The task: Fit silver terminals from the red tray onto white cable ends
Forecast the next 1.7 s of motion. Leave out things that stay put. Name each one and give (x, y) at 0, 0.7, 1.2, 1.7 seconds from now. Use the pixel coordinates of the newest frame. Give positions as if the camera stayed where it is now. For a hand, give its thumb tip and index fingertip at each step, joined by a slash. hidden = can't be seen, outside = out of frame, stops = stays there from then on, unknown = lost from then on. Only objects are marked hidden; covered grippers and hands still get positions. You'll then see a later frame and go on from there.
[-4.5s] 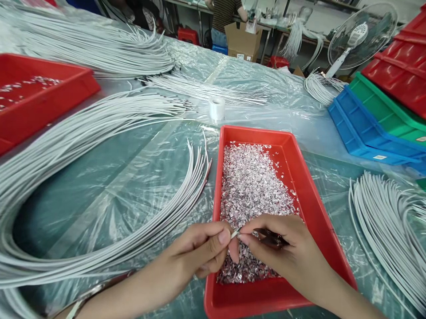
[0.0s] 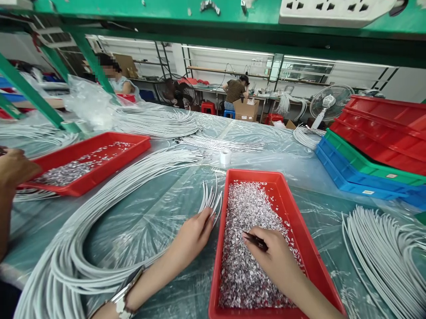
small dark hand tool: (256, 241) (256, 247) (246, 244) (244, 244)
left hand: (215, 217)/(214, 225) (224, 251)/(226, 254) (228, 242)/(228, 258) (228, 246)/(229, 260)
right hand: (246, 237)/(257, 252) (237, 250)/(243, 253) (240, 244)/(234, 247) (237, 246)/(230, 255)

